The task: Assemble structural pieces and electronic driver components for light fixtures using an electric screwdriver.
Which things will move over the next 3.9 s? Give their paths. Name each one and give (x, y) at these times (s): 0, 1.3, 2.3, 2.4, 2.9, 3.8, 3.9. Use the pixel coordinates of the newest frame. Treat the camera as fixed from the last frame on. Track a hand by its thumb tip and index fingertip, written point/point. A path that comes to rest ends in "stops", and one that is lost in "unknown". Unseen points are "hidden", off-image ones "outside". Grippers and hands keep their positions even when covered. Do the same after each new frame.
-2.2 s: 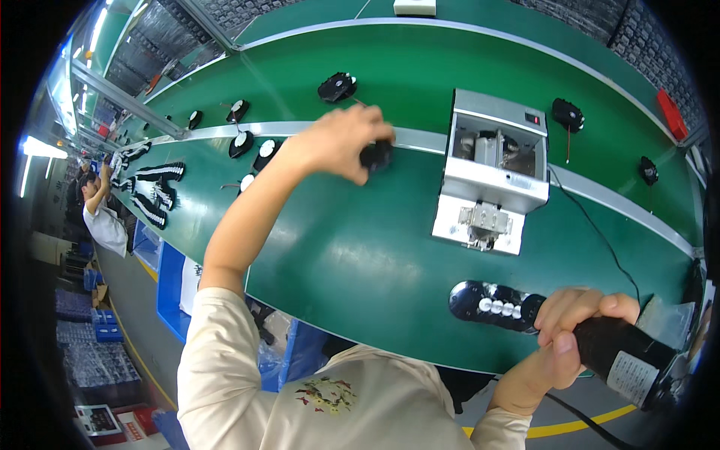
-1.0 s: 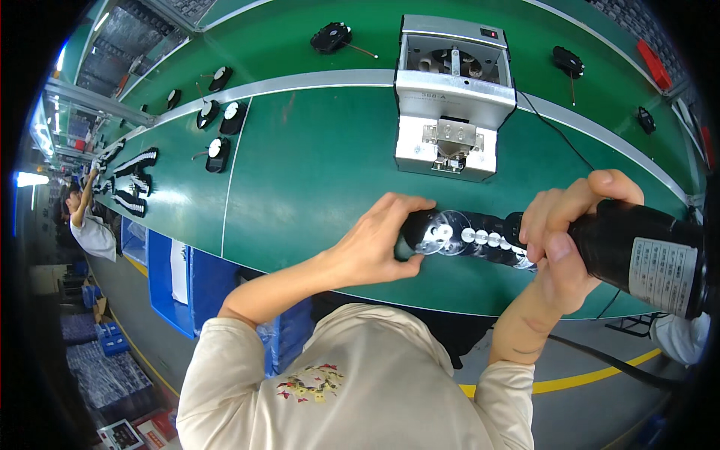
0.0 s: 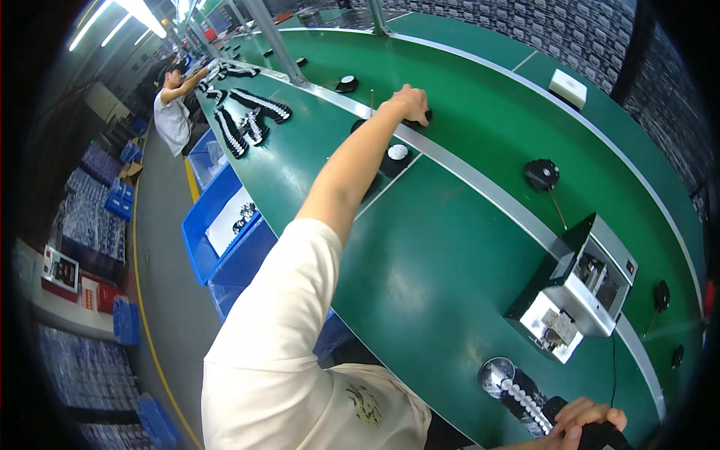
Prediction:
black electric screwdriver: (596, 434) (594, 448) (618, 378) (618, 370) (582, 402) (603, 396) (617, 374)
black lamp housing with wire: (419, 115) (508, 376) (500, 362) (499, 359) (495, 355) stops
left hand: (425, 123)/(422, 105) (474, 374)/(492, 381) (473, 382)/(484, 381) stops
right hand: (574, 428)/(622, 409) (568, 435)/(622, 411) (609, 358)/(648, 327) (610, 350)/(645, 320) (571, 395)/(613, 376) (598, 382)/(642, 356) (617, 362)/(654, 334)

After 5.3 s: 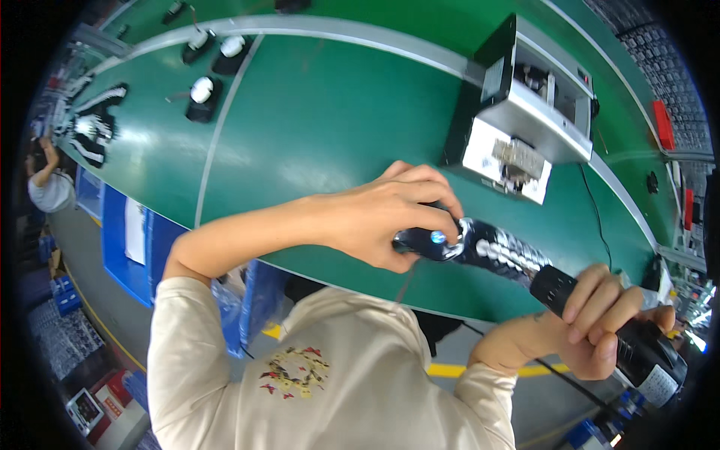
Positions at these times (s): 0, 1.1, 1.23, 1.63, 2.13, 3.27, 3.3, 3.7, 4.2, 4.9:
black electric screwdriver: (616, 332) (628, 339) (626, 339) (622, 340) (634, 309) (571, 278) (571, 276) (636, 214) (582, 298) (552, 316)
black lamp housing with wire: (425, 240) (492, 28) stops
black lamp housing with wire: (292, 4) (385, 160) (383, 169) (460, 247) (470, 246) (454, 235) stops
left hand: (411, 246)/(445, 239) (360, 153)/(370, 142) (358, 193)/(374, 181) (439, 266)/(463, 260) (450, 268)/(458, 262) (436, 262)/(448, 260) (436, 262)/(447, 260) (438, 262)/(448, 258) (441, 264)/(449, 260) (431, 263)/(447, 258)
right hand: (603, 345)/(680, 297) (588, 324)/(659, 281) (592, 343)/(663, 276) (597, 380)/(661, 294) (606, 316)/(665, 268) (519, 254)/(570, 241) (516, 254)/(566, 241) (631, 200)/(667, 155) (552, 285)/(610, 258) (507, 302)/(563, 282)

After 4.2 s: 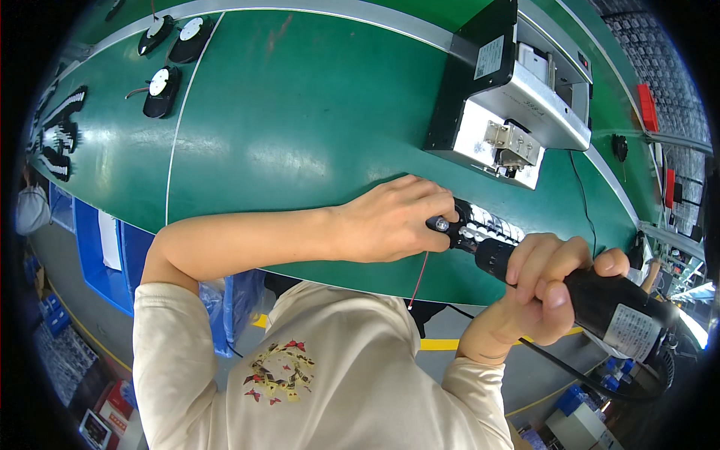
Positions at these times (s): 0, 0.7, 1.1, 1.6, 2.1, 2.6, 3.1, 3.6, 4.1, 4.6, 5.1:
black electric screwdriver: (585, 297) (555, 316) (551, 304) (564, 306) (625, 321) (624, 321) (624, 321) (623, 323) (650, 234) (639, 208) (664, 158)
black lamp housing with wire: (440, 224) (445, 221) (447, 220) (445, 220) outside stops
black lamp housing with wire: hidden hidden hidden hidden hidden outside (411, 189) (463, 236) (449, 221) (434, 220) (435, 218)
left hand: (428, 250)/(435, 245) (417, 250)/(434, 244) (419, 249)/(435, 245) (420, 248)/(439, 243) (337, 18)/outside outside (350, 190)/(359, 172) (425, 245)/(447, 242) (423, 246)/(434, 240) (417, 249)/(434, 243) (417, 245)/(428, 241)
right hand: (555, 283)/(612, 255) (507, 301)/(566, 281) (511, 302)/(574, 284) (530, 310)/(614, 280) (594, 319)/(667, 287) (583, 320)/(655, 290) (584, 320)/(665, 279) (579, 324)/(661, 290) (643, 232)/(690, 186) (622, 195)/(662, 141) (699, 162)/(689, 160)

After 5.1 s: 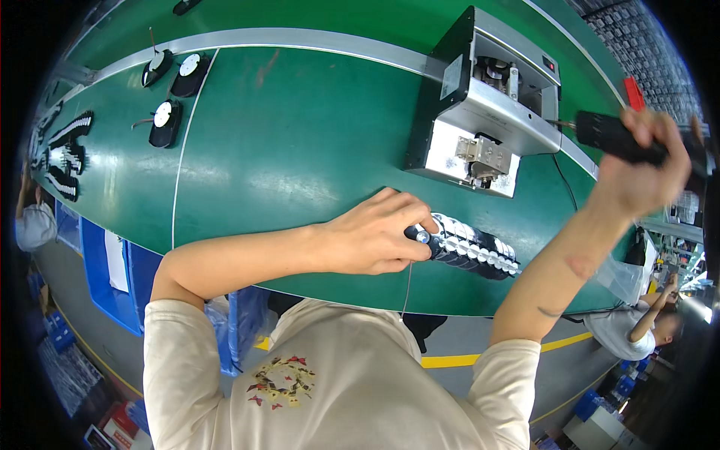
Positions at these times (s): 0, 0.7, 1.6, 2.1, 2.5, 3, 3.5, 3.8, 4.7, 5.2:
black electric screwdriver: (639, 143) (585, 231) (599, 259) (581, 256) (542, 284) (521, 305) (614, 313) (609, 304) (612, 308) (613, 315)
black lamp housing with wire: (417, 233) (416, 235) (419, 236) (418, 237) (418, 236) (421, 231) (353, 174) (462, 14) stops
black lamp housing with wire: (186, 4) (186, 4) (186, 4) (186, 4) (186, 4) (186, 4) (186, 4) outside (359, 172) (466, 262)
left hand: (405, 260)/(414, 255) (410, 261)/(420, 257) (410, 261)/(421, 258) (411, 260)/(419, 257) (411, 262)/(420, 258) (403, 264)/(420, 257) (346, 181)/(378, 159) outside (328, 190)/(342, 175) (405, 255)/(433, 258)
right hand: (676, 137)/(666, 138) (571, 225)/(611, 184) (596, 250)/(644, 193) (569, 248)/(627, 206) (502, 279)/(562, 250) (468, 291)/(522, 268) (603, 328)/(669, 272) (577, 307)/(641, 256) (573, 305)/(644, 248) (588, 332)/(648, 248)

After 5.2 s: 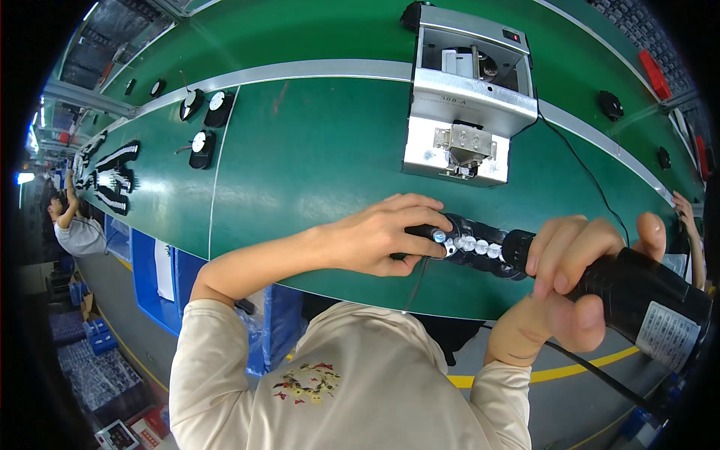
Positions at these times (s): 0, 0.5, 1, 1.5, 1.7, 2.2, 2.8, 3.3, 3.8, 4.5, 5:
black electric screwdriver: (616, 288) (591, 160) (548, 125) (519, 216) (503, 230) (578, 156) (521, 254) (466, 286) (596, 287) (611, 258) (614, 282)
black lamp housing with wire: (428, 236) (423, 230) (415, 232) (421, 234) (423, 234) (427, 233) (438, 237) (444, 241) (413, 246) (356, 8) (356, 8)
black lamp housing with wire: (158, 88) (158, 88) (158, 88) (158, 88) (158, 88) (158, 88) hidden hidden hidden (216, 60) (214, 125)
left hand: (413, 254)/(439, 254) (423, 262)/(431, 256) (422, 260)/(423, 255) (418, 261)/(427, 257) (419, 261)/(427, 256) (420, 260)/(427, 256) (422, 260)/(431, 255) (415, 268)/(429, 259) (387, 256)/(413, 244) (241, 58)/(222, 51) (259, 143)/(283, 67)
right hand: (583, 314)/(651, 190) (586, 166)/(615, 73) (532, 122)/(541, 50) (484, 221)/(534, 168) (464, 228)/(501, 190) (579, 147)/(606, 63) (503, 258)/(558, 197) (443, 286)/(469, 261) (594, 315)/(673, 242) (571, 257)/(630, 200) (565, 275)/(631, 218)

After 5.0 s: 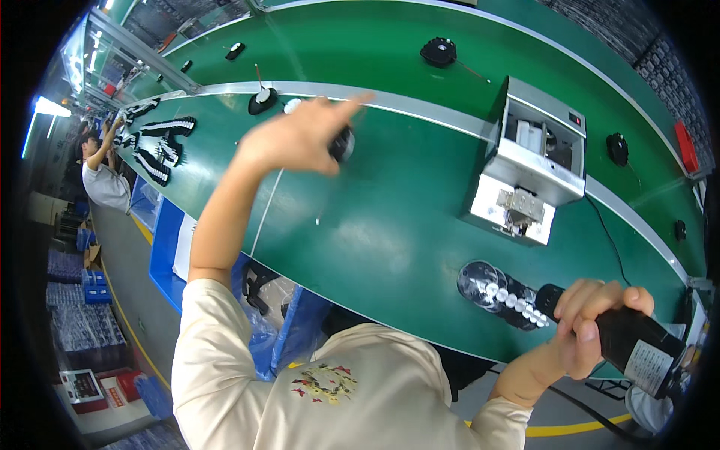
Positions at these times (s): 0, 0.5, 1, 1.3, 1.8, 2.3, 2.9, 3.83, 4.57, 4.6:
black electric screwdriver: (619, 334) (621, 335) (617, 336) (613, 341) (615, 288) (608, 226) (578, 297) (560, 293) (646, 332) (650, 334)
black lamp housing with wire: (340, 143) (461, 275) (484, 282) (483, 280) (473, 276) (466, 269) (462, 271) (459, 269) (478, 241) (503, 218)
left hand: (334, 160)/(371, 95) (440, 289)/(452, 283) (451, 295)/(474, 298) (459, 304)/(480, 299) (459, 301)/(475, 296) (458, 305)/(468, 302) (463, 307)/(473, 305) (464, 308)/(474, 304) (460, 263)/(469, 239) (468, 238)/(474, 209)
right hand: (584, 326)/(639, 288) (589, 319)/(632, 278) (581, 328)/(643, 284) (582, 342)/(642, 292) (615, 287)/(660, 223) (613, 212)/(637, 158) (568, 299)/(621, 256) (529, 294)/(565, 260) (636, 328)/(681, 282) (636, 326)/(679, 280)

